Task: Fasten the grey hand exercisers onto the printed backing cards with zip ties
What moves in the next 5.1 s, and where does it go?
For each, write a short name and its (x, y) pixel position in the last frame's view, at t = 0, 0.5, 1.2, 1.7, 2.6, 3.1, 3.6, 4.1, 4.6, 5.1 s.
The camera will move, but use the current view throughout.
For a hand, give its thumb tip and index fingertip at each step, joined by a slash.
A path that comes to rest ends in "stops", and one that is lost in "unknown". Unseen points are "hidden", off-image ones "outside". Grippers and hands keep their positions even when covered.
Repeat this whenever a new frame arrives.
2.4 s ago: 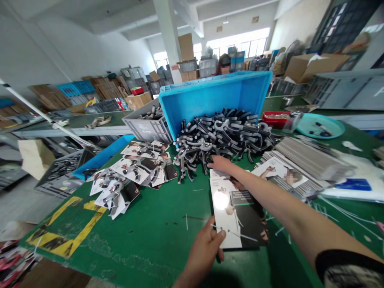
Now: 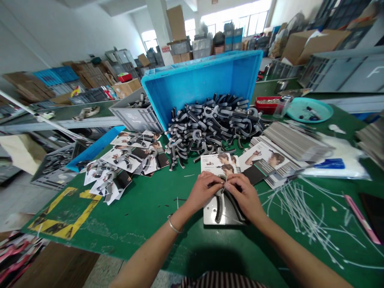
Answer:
printed backing card: (223, 202) (223, 203) (223, 204) (223, 204) (218, 199) (218, 197) (216, 202) (210, 199) (215, 196) (212, 196)
grey hand exerciser: (224, 200) (224, 199) (223, 199) (224, 200) (220, 191) (214, 194) (212, 199) (213, 196) stops
white zip tie: (223, 214) hidden hidden hidden hidden hidden (210, 214) (219, 207) stops
white zip tie: (224, 186) (223, 185) (222, 187) (223, 188) (219, 189) (217, 189) (216, 191) hidden hidden hidden
left hand: (223, 185)/(224, 185) (222, 185)/(224, 185) (222, 186)/(223, 186) (223, 189)/(225, 189) (226, 207)/(227, 208) (211, 213)/(204, 202) (200, 215)/(205, 210) (212, 214)/(214, 210) (214, 205)/(214, 202) (213, 209)/(215, 208)
right hand: (227, 186)/(226, 189) (225, 192)/(225, 195) (224, 192)/(224, 196) (225, 190)/(224, 194) (225, 186)/(221, 178) (221, 218)/(218, 215) (216, 214)/(217, 218) (230, 212)/(227, 207) (225, 214)/(224, 215) (231, 210)/(223, 208)

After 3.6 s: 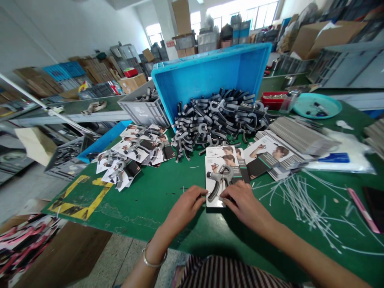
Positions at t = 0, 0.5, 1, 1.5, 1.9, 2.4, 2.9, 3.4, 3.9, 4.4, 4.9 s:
printed backing card: (224, 183) (219, 181) (223, 178) (220, 178) (221, 179) (220, 178) (219, 178) (220, 178) (220, 179) (218, 179) (116, 159)
grey hand exerciser: (220, 180) (221, 179) (224, 177) (222, 177) (221, 177) (221, 176) (221, 176) (220, 176) (221, 176) (211, 175) (111, 155)
white zip tie: (216, 197) (225, 191) (223, 192) (224, 191) (223, 191) (224, 191) (225, 192) (223, 194) (223, 191) hidden hidden
left hand: (207, 198)/(211, 194) (218, 197)/(220, 194) (220, 190)/(220, 187) (219, 193)/(221, 193) (220, 193)/(222, 193) (221, 194)/(222, 194) (220, 194)/(222, 194) (221, 195)/(222, 197) (229, 201)/(225, 190) (203, 192)/(202, 185) (123, 161)/(121, 164)
right hand: (222, 197)/(223, 201) (235, 195)/(232, 191) (230, 197)/(229, 198) (236, 194)/(228, 193) (227, 193)/(226, 193) (230, 192)/(230, 196) (231, 192)/(231, 195) (227, 196)/(227, 198) (229, 192)/(227, 194) (259, 193)/(256, 190) (267, 193)/(268, 197)

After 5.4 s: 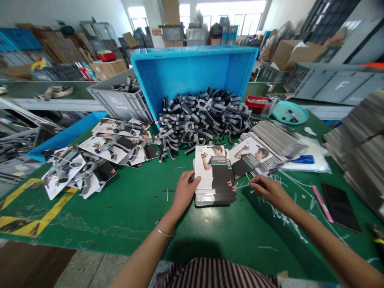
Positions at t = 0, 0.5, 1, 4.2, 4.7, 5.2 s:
printed backing card: (213, 168) (211, 172) (198, 181) (204, 182) stops
white zip tie: (245, 186) (261, 165) (203, 181) hidden (219, 182) (222, 161)
left hand: (201, 177)/(199, 171) (194, 179)/(191, 177) (191, 184)/(188, 179) (168, 224)/(180, 216) (169, 224)/(180, 217) (191, 177)/(189, 175)
right hand: (251, 184)/(252, 185) (269, 155)/(267, 156) (205, 166)/(204, 170) unknown

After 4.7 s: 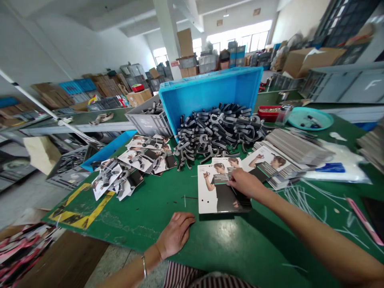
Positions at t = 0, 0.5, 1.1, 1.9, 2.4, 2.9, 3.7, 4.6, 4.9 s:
printed backing card: (218, 190) (219, 188) (207, 186) (209, 188) (207, 186) (208, 185) (210, 187) (222, 187) (215, 185)
white zip tie: (233, 190) (234, 169) (203, 173) (202, 176) (201, 178) (200, 181) hidden hidden hidden
white zip tie: hidden hidden hidden hidden hidden hidden hidden (228, 154) (210, 161)
left hand: (187, 228)/(197, 222) (206, 184)/(204, 183) (194, 178)/(195, 177) (198, 194)/(200, 190) unknown
right hand: (229, 181)/(233, 181) (231, 167)/(234, 169) (208, 167)/(210, 169) (205, 174)/(205, 176) (203, 177)/(203, 180) (206, 181)/(202, 182) (264, 194)/(261, 193) (228, 153)/(229, 156) (210, 160)/(211, 161)

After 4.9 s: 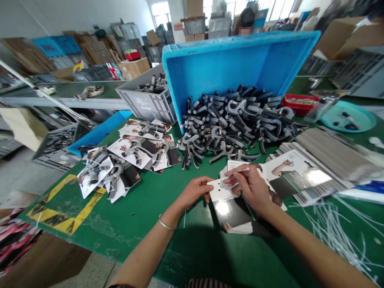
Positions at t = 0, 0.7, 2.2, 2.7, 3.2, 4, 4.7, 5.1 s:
printed backing card: (236, 204) (235, 205) (236, 205) (238, 206) (243, 194) (256, 202) stops
grey hand exerciser: hidden hidden hidden hidden hidden (269, 177) (255, 189) (252, 185)
white zip tie: (235, 174) (224, 185) (219, 190) (220, 191) (241, 209) (255, 216) (278, 228) (278, 228)
left hand: (214, 186)/(217, 184) (213, 209)/(216, 209) (220, 195)/(218, 186) (208, 183)/(210, 181) (223, 199)/(216, 190) (247, 190)/(247, 164) (229, 191)/(235, 181) (239, 180)/(243, 177)
right hand: (236, 174)/(235, 173) (227, 181)/(225, 182) (223, 190)/(220, 187) (220, 190)/(220, 191) (258, 158)/(255, 157) (270, 183)/(265, 190) (290, 209)/(285, 212) (263, 191)/(263, 186)

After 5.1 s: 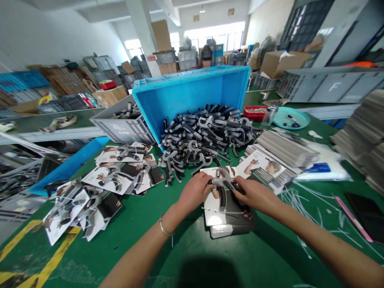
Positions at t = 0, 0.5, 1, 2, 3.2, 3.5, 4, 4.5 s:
printed backing card: (226, 200) (226, 200) (224, 202) (221, 206) (220, 208) (221, 204) (219, 208) (221, 208)
grey hand exerciser: (224, 186) (221, 195) (221, 197) (220, 202) (219, 203) (217, 200) (218, 202) (222, 204)
white zip tie: hidden hidden (222, 190) (220, 194) (217, 197) (220, 198) hidden hidden
white zip tie: (231, 213) (231, 213) (231, 213) (231, 213) (231, 213) (209, 221) (211, 220) (213, 224)
left hand: (212, 185)/(216, 181) (209, 194)/(211, 190) (222, 186)/(223, 186) (221, 191)/(223, 192) (225, 225)/(219, 210) (209, 219)/(207, 216) (210, 221)/(217, 217) (221, 229)/(224, 223)
right hand: (233, 190)/(234, 185) (230, 201)/(230, 195) (225, 196)/(223, 198) (223, 198)/(222, 203) (227, 199)/(224, 197) (220, 231)/(218, 227) (223, 226)/(227, 231) (226, 227)/(228, 231)

